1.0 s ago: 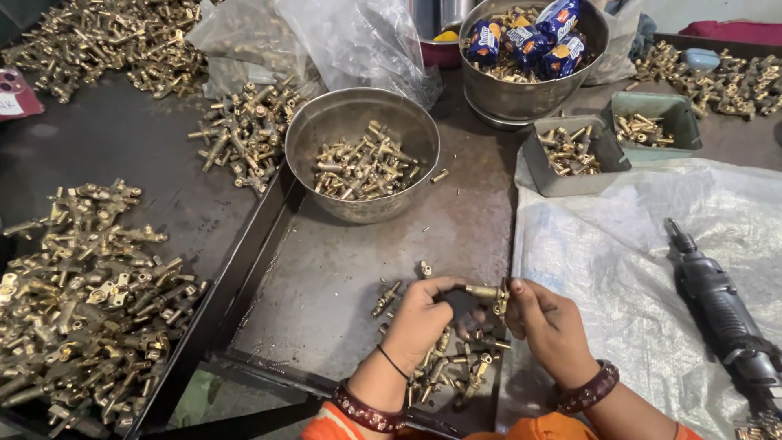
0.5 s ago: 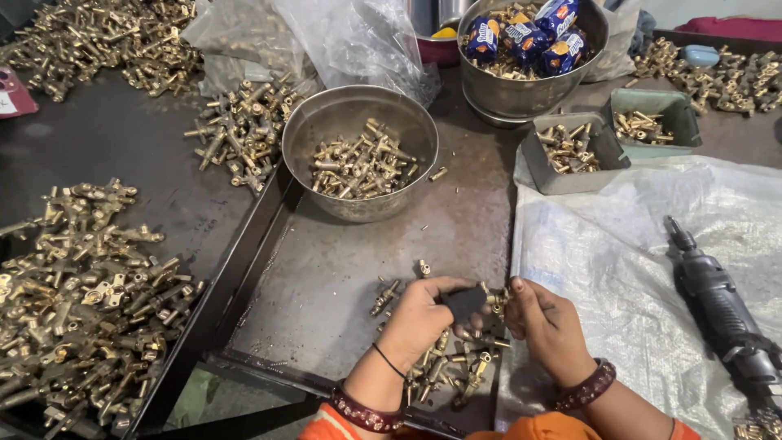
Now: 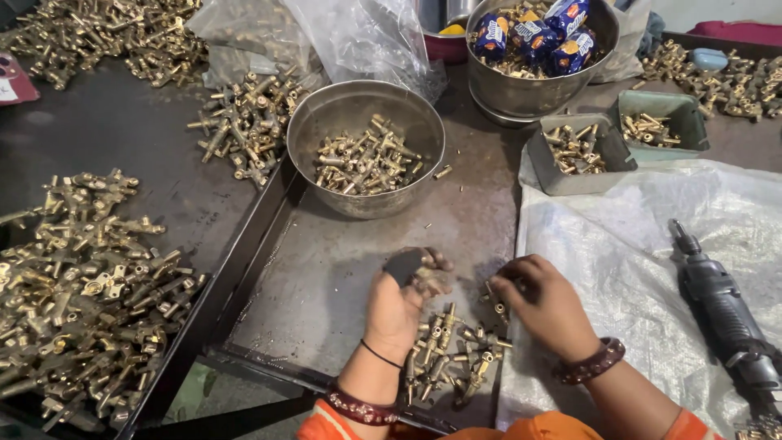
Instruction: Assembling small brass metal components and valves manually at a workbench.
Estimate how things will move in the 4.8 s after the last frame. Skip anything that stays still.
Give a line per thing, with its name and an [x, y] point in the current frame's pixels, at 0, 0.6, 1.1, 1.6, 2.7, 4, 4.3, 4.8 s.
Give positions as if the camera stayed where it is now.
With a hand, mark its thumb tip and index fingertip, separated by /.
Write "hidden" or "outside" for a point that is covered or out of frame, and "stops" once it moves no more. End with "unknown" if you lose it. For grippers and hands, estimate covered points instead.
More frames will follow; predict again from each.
brass valve: [499, 302] [494, 293] [477, 286] [492, 286] hidden hidden hidden hidden
brass valve: hidden hidden hidden hidden [464, 277] [475, 308] [471, 307] [493, 296]
left hand: [413, 254]/[428, 258] [464, 310]/[473, 270] [464, 303]/[481, 275] [475, 287]/[481, 293] [431, 263]/[441, 242] [468, 296]/[477, 277] [470, 290]/[474, 276] [478, 295]/[491, 296]
right hand: [498, 277]/[503, 277] [500, 288]/[505, 283] [510, 281]/[503, 296] [513, 280]/[500, 302] [495, 289]/[493, 306] [501, 300]/[500, 284] [493, 307]/[502, 307] [512, 289]/[506, 306]

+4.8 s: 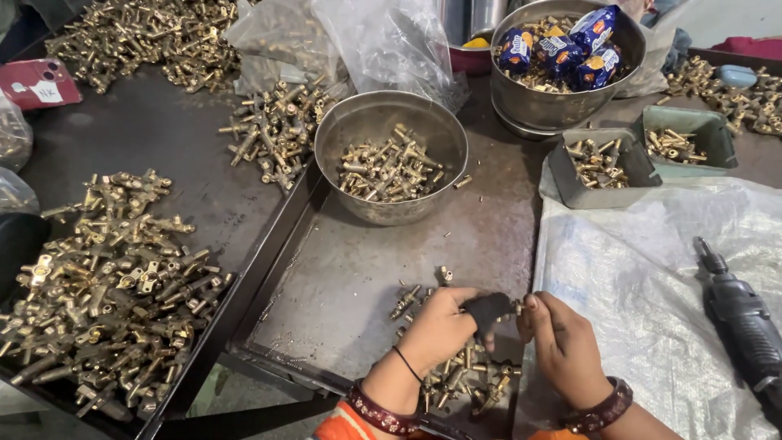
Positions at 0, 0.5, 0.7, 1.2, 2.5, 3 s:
brass valve: [512, 308] [511, 310] [505, 301] [432, 292] hidden hidden
left hand: [497, 306]/[509, 308] [493, 302]/[501, 306] [491, 307]/[501, 292] [414, 254]/[431, 260] [489, 307]/[506, 308] [503, 337]/[506, 310]
right hand: [532, 302]/[524, 319] [529, 309]/[532, 319] [530, 302]/[526, 321] [497, 363]/[493, 335] [518, 324]/[516, 294] [535, 301]/[522, 308]

